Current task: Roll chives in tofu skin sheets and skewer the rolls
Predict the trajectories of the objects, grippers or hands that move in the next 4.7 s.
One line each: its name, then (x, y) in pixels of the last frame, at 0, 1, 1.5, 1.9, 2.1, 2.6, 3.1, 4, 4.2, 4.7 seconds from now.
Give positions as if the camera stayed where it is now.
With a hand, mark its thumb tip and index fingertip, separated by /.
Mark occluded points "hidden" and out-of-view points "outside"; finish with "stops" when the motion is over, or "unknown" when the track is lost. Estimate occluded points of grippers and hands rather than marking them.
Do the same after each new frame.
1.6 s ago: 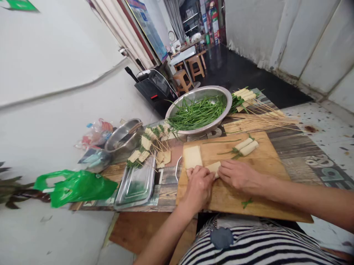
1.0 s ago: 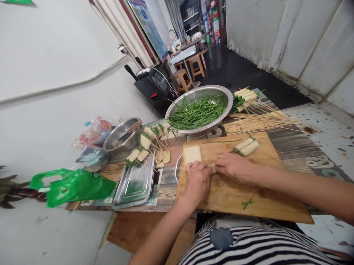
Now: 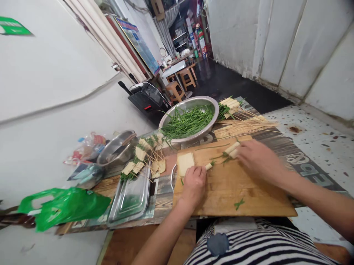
bamboo skewer with tofu skin rolls: (230, 160) (221, 181) (222, 179) (223, 179) (222, 178) (218, 174) (215, 168) (241, 143) (239, 148) (239, 148)
tofu skin chive roll: (207, 168) (208, 165) (209, 164) (210, 164) (210, 164) (210, 164) (209, 163) (235, 142) (231, 145) (231, 145)
tofu skin sheet: hidden hidden hidden hidden hidden hidden hidden hidden (182, 164) (186, 155)
left hand: (205, 172)/(206, 169) (205, 169)/(205, 170) (203, 170)/(205, 171) (202, 170)/(205, 171) (202, 170)/(206, 171) (203, 170)/(208, 169) (212, 174)/(205, 173) (225, 170)/(222, 167) (185, 186)/(189, 181) (181, 189)/(185, 182)

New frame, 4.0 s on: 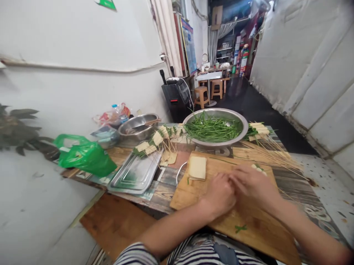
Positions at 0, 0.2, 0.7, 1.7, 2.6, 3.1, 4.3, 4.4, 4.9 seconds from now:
tofu skin sheet: hidden (196, 165) (201, 158) (217, 189) stops
small bunch of chives: hidden hidden hidden hidden hidden hidden (217, 127) (217, 127) (221, 118)
left hand: (237, 189)/(234, 185) (193, 187)/(196, 184) (186, 188)/(191, 182) (214, 204)/(215, 201) (213, 199)/(212, 198) (212, 198)/(213, 194) (215, 129)/(214, 132) (216, 129)/(215, 132) (215, 134)/(213, 135)
right hand: (230, 176)/(227, 181) (198, 176)/(195, 180) (206, 152)/(207, 156) (223, 132)/(222, 134) (220, 140)/(219, 141) (221, 134)/(221, 135) (222, 129)/(222, 130) (222, 128)/(223, 130) (228, 115)/(227, 117)

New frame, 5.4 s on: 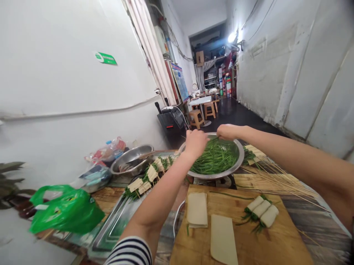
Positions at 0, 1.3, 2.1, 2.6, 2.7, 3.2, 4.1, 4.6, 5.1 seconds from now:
small bunch of chives: (213, 135) (209, 147) (211, 146) (209, 146) (209, 146) (210, 150) (203, 228) (224, 241) (224, 248)
right hand: (220, 138)/(220, 141) (209, 148)/(211, 153) (212, 142)/(210, 143) (216, 133)/(216, 136) (217, 131)/(216, 134) (216, 145)/(215, 145) (220, 214)/(212, 206) (231, 244)/(227, 247) outside/(230, 261)

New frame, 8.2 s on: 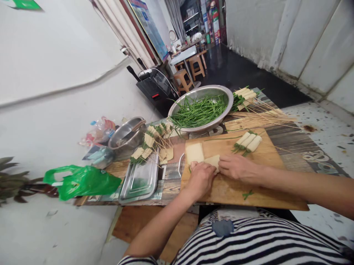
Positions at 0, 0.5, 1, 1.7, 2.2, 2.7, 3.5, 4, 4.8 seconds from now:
bamboo skewer with tofu skin rolls: (252, 142) (252, 142) (252, 142) (252, 142) (252, 142) (251, 143) (234, 170) (232, 168) (225, 162)
tofu skin chive roll: (243, 138) (243, 138) (243, 138) (243, 138) (243, 138) (243, 139) (226, 165) (224, 163) (218, 159)
tofu skin sheet: (213, 163) (213, 161) (213, 160) (213, 157) stops
left hand: (216, 171)/(214, 177) (214, 169)/(214, 172) (214, 166)/(213, 170) (211, 158)/(210, 162) (214, 160)/(213, 160) (214, 159)/(212, 161) (215, 159)/(214, 161) (215, 158)/(214, 161) (214, 158)/(214, 165)
right hand: (220, 173)/(222, 173) (216, 168)/(221, 169) (215, 162)/(219, 167) (215, 160)/(217, 160) (216, 156)/(218, 158) (267, 148)/(266, 149) (255, 177)/(244, 172) (252, 175)/(244, 171) (238, 165)/(236, 167)

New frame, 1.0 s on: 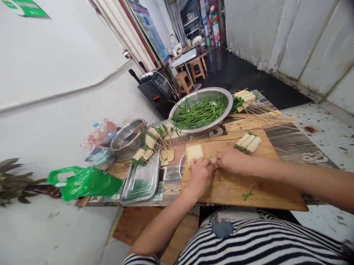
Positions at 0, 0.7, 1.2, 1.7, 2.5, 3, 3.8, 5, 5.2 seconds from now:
bamboo skewer with tofu skin rolls: (252, 143) (252, 143) (252, 143) (252, 144) (234, 172) (232, 169) (224, 164) (241, 149) (241, 148)
tofu skin chive roll: (243, 140) (243, 140) (243, 140) (243, 141) (225, 167) (224, 164) (218, 160) (232, 146) (232, 146)
tofu skin sheet: (213, 161) (213, 159) (215, 157) (216, 156) (216, 157) (216, 157) (215, 157) (229, 144) (228, 143)
left hand: (214, 167)/(213, 171) (211, 159)/(211, 163) (214, 161)/(213, 161) (214, 161)/(213, 162) (215, 160)/(214, 162) (215, 159)/(214, 162) (214, 159)/(214, 166) (241, 156)/(227, 141) (237, 156)/(229, 146)
right hand: (215, 163)/(219, 168) (215, 161)/(217, 161) (216, 157)/(218, 159) (267, 149)/(266, 150) (255, 178)/(244, 173) (252, 176)/(244, 172) (238, 166)/(236, 168) unknown

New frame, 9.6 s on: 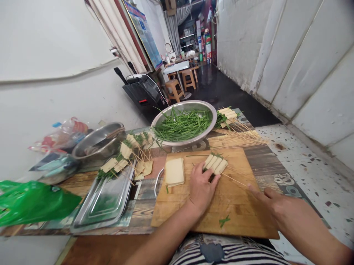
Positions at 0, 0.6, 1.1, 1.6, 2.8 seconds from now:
thin bamboo skewer: (233, 180) (230, 178) (228, 177) (226, 176) (223, 172)
left hand: (217, 176)/(215, 172) (218, 175)/(215, 171) (218, 175)/(214, 171) (218, 175)/(214, 171) (208, 169)/(209, 162)
right hand: (278, 203)/(250, 187) (265, 199)/(245, 185) (261, 199)/(241, 183) (257, 195)/(237, 181) (241, 183)/(229, 174)

